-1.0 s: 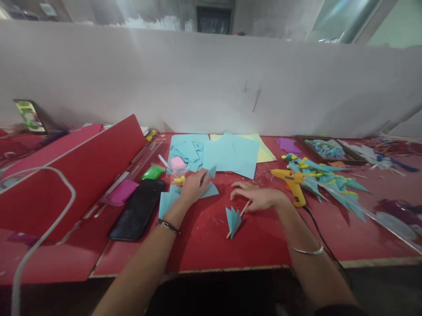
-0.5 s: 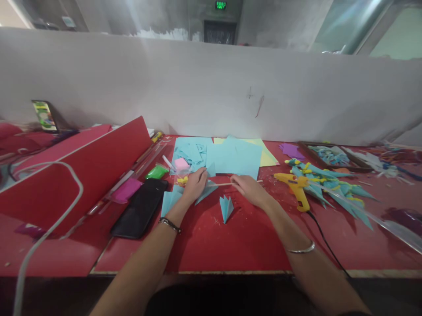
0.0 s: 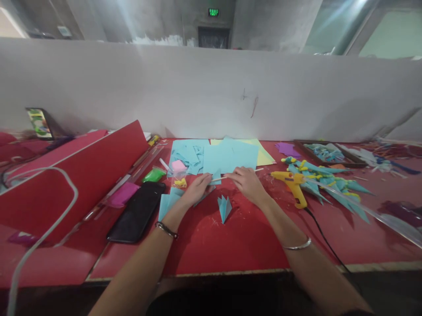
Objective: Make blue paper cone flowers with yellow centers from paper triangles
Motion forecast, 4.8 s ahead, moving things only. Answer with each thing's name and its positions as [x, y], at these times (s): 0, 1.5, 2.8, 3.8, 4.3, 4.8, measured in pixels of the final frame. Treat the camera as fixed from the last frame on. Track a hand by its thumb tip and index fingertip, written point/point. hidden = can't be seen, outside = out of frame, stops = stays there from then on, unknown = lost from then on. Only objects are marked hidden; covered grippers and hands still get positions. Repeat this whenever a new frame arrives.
thin pale stick: [236, 175] [239, 185] [237, 189] stops
bunch of blue paper petals: [215, 178] [220, 181] [224, 186] [226, 182] [223, 185] [224, 185]
left hand: [212, 176]/[210, 185] [216, 178]/[208, 194] [218, 184]/[212, 196] [218, 183]/[216, 182] [218, 179]/[210, 194] [218, 185]/[210, 194]
right hand: [231, 179]/[224, 177] [221, 185]/[225, 190] [220, 188]/[219, 195] [221, 183]/[218, 186] [220, 187]/[215, 183] [221, 186]/[219, 193]

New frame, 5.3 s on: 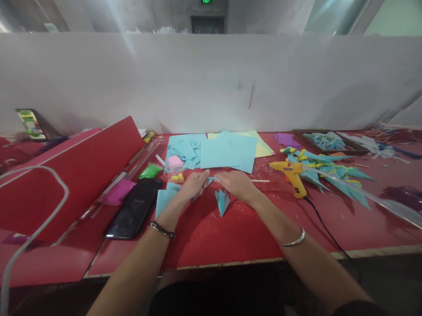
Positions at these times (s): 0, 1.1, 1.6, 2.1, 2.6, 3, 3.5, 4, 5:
thin pale stick: [240, 180] [245, 176] [243, 175] [243, 176] [240, 176] [241, 177] [242, 171] [230, 173] [231, 174]
bunch of blue paper petals: [212, 179] [213, 174] [213, 175] [214, 175] [217, 174] [221, 172] [216, 181] stops
bunch of blue paper petals: [222, 201] [222, 201] [222, 201] [222, 201] [222, 201] [222, 201] [223, 202] [210, 173] [208, 168]
left hand: [209, 170]/[205, 188] [211, 168]/[205, 181] [212, 169]/[204, 181] [211, 169]/[206, 182] [207, 168]/[209, 180] [220, 182]/[210, 191] [225, 203]/[219, 200] [214, 176]/[216, 175] [209, 169]/[208, 174]
right hand: [215, 181]/[216, 181] [218, 175]/[221, 178] [217, 176]/[221, 178] [216, 176]/[221, 178] [220, 177]/[220, 174] [220, 178]/[224, 163] [228, 168]/[225, 163] [219, 175]/[216, 172] [221, 170]/[215, 168]

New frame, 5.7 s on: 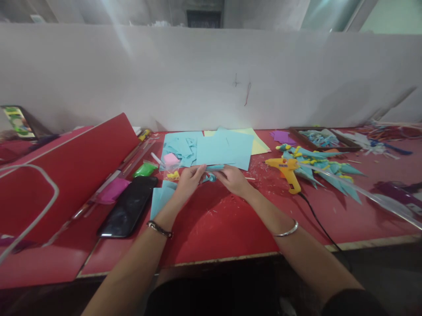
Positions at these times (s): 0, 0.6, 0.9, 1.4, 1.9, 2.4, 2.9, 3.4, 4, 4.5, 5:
left hand: [206, 165]/[203, 180] [211, 172]/[206, 188] [212, 171]/[209, 188] [209, 169]/[208, 184] [206, 166]/[207, 183] [209, 169]/[207, 180] [209, 168]/[207, 188] [206, 165]/[202, 180] [208, 170]/[206, 177] [206, 167]/[201, 181] [205, 165]/[202, 181]
right hand: [213, 172]/[209, 174] [213, 171]/[217, 182] [213, 172]/[214, 182] [213, 171]/[220, 183] [212, 174]/[212, 178] [211, 173]/[210, 179] [212, 175]/[212, 179] [211, 174]/[208, 175] [211, 174]/[213, 183] [210, 177]/[212, 178] [213, 176]/[207, 172]

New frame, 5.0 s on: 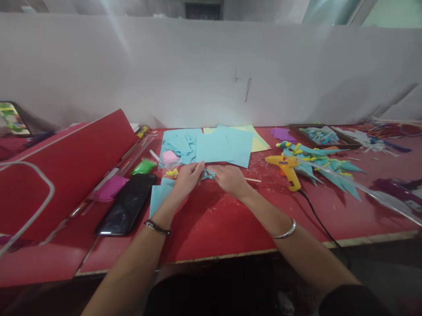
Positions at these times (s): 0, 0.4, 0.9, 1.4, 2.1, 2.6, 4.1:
left hand: [204, 163]/[201, 178] [208, 167]/[204, 181] [211, 169]/[207, 183] [207, 168]/[199, 184] [211, 170]/[213, 171] [210, 168]/[207, 175] [203, 162]/[201, 179]
right hand: [212, 173]/[206, 170] [210, 174]/[208, 173] [210, 174]/[210, 181] [209, 178]/[211, 177] [212, 173]/[216, 183] [212, 174]/[214, 184] [209, 172]/[216, 175]

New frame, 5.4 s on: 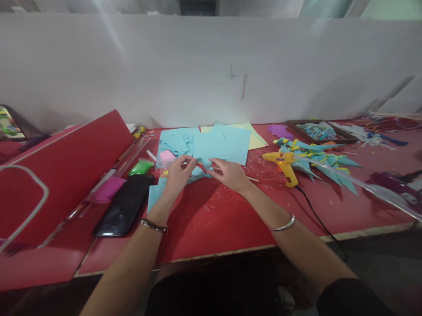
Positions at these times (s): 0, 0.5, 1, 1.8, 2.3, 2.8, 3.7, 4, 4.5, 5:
bunch of blue paper petals: [203, 162] [189, 158] [195, 163] [207, 165] [209, 163] [206, 163] [212, 160] [221, 158] stops
left hand: [196, 160]/[195, 164] [185, 156]/[188, 157] [192, 158]/[193, 162] [200, 162]/[201, 158] [205, 169]/[208, 169] [200, 169]/[203, 168] [201, 167]/[203, 167] [204, 169]/[205, 165] [206, 173]/[209, 174] [209, 174]/[210, 174]
right hand: [208, 171]/[208, 162] [217, 165]/[214, 167] [227, 166]/[220, 162] [208, 171]/[204, 164] [212, 168]/[206, 156] [210, 167]/[206, 157] [221, 158]/[219, 162] [225, 158]/[221, 157] stops

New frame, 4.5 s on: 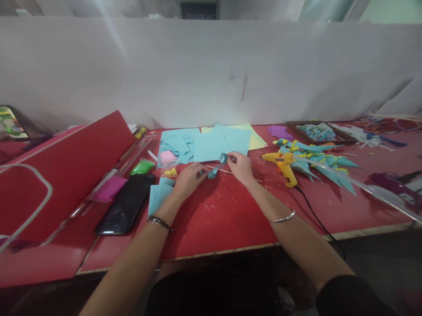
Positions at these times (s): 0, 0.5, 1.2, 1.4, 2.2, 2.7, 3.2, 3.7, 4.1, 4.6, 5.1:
bunch of blue paper petals: [224, 158] [224, 159] [222, 161] [223, 160] [208, 156] [212, 158] [212, 160] [222, 157] stops
left hand: [207, 173]/[209, 174] [210, 174]/[210, 174] [210, 173]/[211, 174] [206, 168]/[205, 170] [203, 163]/[200, 162] [205, 164]/[203, 164] [204, 163]/[201, 163] [213, 182]/[213, 170] [206, 182]/[211, 166] [207, 177]/[210, 173] [205, 189]/[204, 180]
right hand: [227, 157]/[223, 158] [226, 158]/[223, 159] [225, 161]/[222, 161] [226, 160]/[224, 160] [217, 161]/[211, 158] [216, 163]/[209, 157] [217, 160]/[217, 161] [224, 155]/[223, 156] stops

